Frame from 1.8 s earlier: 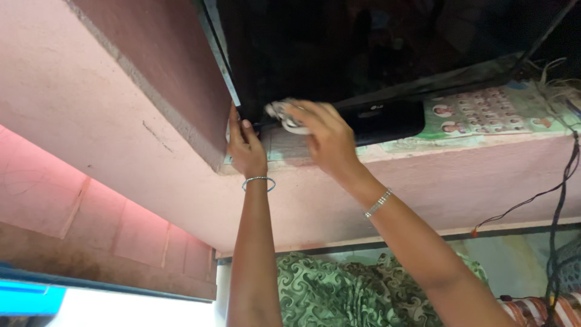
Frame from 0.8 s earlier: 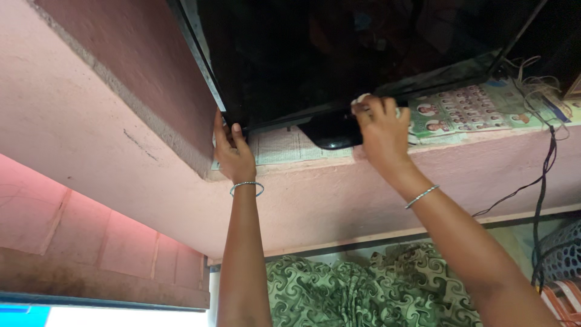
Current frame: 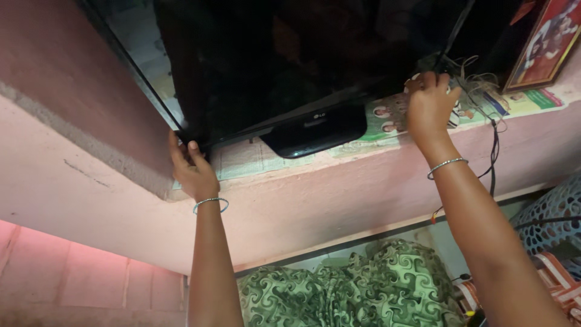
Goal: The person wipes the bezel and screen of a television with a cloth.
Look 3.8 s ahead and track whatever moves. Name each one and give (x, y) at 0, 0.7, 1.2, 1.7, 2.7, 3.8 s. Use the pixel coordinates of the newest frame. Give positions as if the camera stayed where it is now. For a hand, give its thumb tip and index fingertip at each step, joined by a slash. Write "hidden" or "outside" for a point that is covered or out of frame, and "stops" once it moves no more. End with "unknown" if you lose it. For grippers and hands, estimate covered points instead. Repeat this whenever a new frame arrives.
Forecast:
striped white cloth: (440, 100) (438, 58) outside outside (202, 105) (312, 120)
black flat-screen television: (295, 50) (294, 40) (296, 29) (313, 15) (303, 16) (302, 26)
left hand: (192, 142)/(172, 129) (196, 143)/(175, 131) (196, 145)/(178, 133) (195, 144)/(175, 128) (173, 156)/(181, 136) (193, 145)/(181, 138)
right hand: (418, 95)/(409, 84) (452, 37)/(468, 23) outside outside (190, 134)/(164, 130) (308, 138)/(290, 127)

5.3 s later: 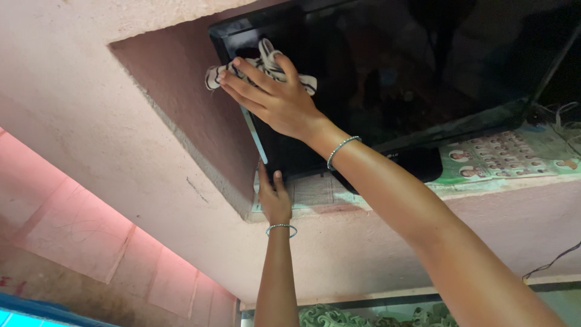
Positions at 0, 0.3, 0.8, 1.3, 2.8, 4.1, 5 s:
striped white cloth: (261, 69) (277, 53) (344, 36) (441, 39) (412, 74) (307, 150) (499, 127)
black flat-screen television: (390, 74) (389, 76) (381, 82) (378, 81) (369, 80) (379, 81) (363, 78)
right hand: (247, 94)/(226, 84) (263, 78)/(241, 57) (341, 47)/(323, 20) (452, 34)/outside (418, 78)/(428, 43) (319, 168)/(304, 152) (496, 129)/(521, 103)

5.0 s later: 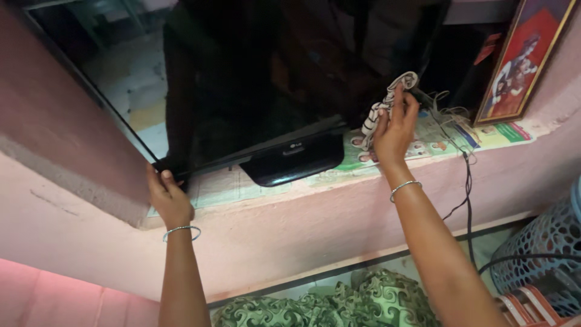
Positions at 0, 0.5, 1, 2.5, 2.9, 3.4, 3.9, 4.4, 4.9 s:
striped white cloth: (386, 107) (386, 108) (256, 112) (287, 22) (389, 16) (409, 35) (402, 88) (375, 113) (288, 145)
black flat-screen television: (263, 62) (269, 65) (270, 67) (269, 62) (269, 63) (267, 68) (270, 63) (269, 75) (264, 84)
left hand: (165, 170)/(151, 162) (170, 168)/(156, 160) (174, 170)/(160, 159) (171, 169)/(161, 160) (169, 170)/(156, 164) (167, 172)/(156, 164) (168, 171)/(158, 164) (166, 170)/(158, 162) (171, 169)/(163, 159)
right hand: (384, 109)/(400, 84) (387, 104)/(410, 88) (254, 126)/(262, 96) outside outside (430, 18)/outside (407, 87)/(428, 61) (386, 106)/(404, 94) (293, 136)/(306, 127)

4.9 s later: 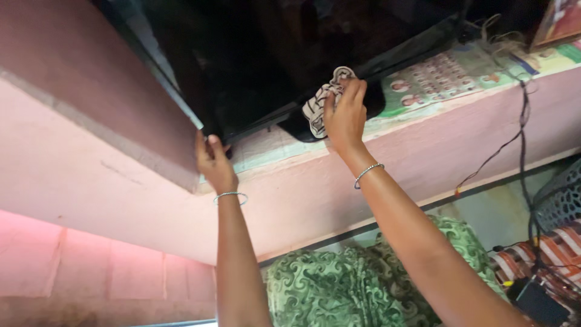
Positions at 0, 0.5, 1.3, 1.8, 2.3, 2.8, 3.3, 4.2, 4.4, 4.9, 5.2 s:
striped white cloth: (325, 102) (239, 141) (249, 137) (229, 118) (156, 60) (207, 128) (228, 152) (384, 98) (391, 87) (437, 67) (442, 68)
black flat-screen television: (295, 41) (304, 42) (307, 39) (316, 31) (318, 32) (313, 30) (306, 33) (318, 39) (318, 42) (308, 41) (316, 40)
left hand: (213, 136)/(202, 129) (187, 147)/(206, 125) (204, 136)/(216, 133) (205, 135)/(209, 128) (203, 139)/(206, 129) (190, 146)/(207, 131) (206, 136)/(206, 132) (204, 135)/(202, 129) (202, 138)/(207, 135) (190, 144)/(193, 139) (198, 141)/(201, 136)
right hand: (330, 92)/(343, 81) (241, 139)/(242, 127) (231, 155)/(224, 137) (222, 137)/(213, 124) (160, 46)/(118, 19) (224, 137)/(200, 123) (244, 155)/(226, 141) (394, 86)/(382, 76) (407, 76)/(392, 65) (460, 59)/(448, 48) (455, 66)/(442, 52)

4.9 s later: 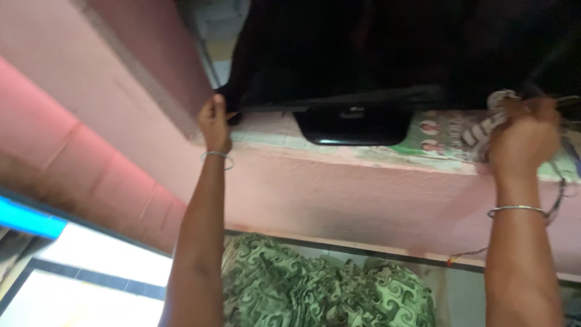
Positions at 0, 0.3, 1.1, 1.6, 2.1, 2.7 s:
striped white cloth: (486, 125) (488, 127) (322, 113) (272, 130) (545, 90) (531, 93)
black flat-screen television: (368, 45) (374, 47) (362, 44) (361, 32) (372, 23) (369, 34)
left hand: (218, 95)/(224, 92) (224, 95)/(231, 92) (227, 96)/(231, 91) (230, 98)/(232, 93) (200, 51)/(206, 42) (204, 47)/(223, 49)
right hand: (514, 127)/(506, 111) (502, 130)/(495, 111) (326, 124)/(321, 108) (286, 125)/(286, 108) (568, 46)/outside (550, 54)/outside

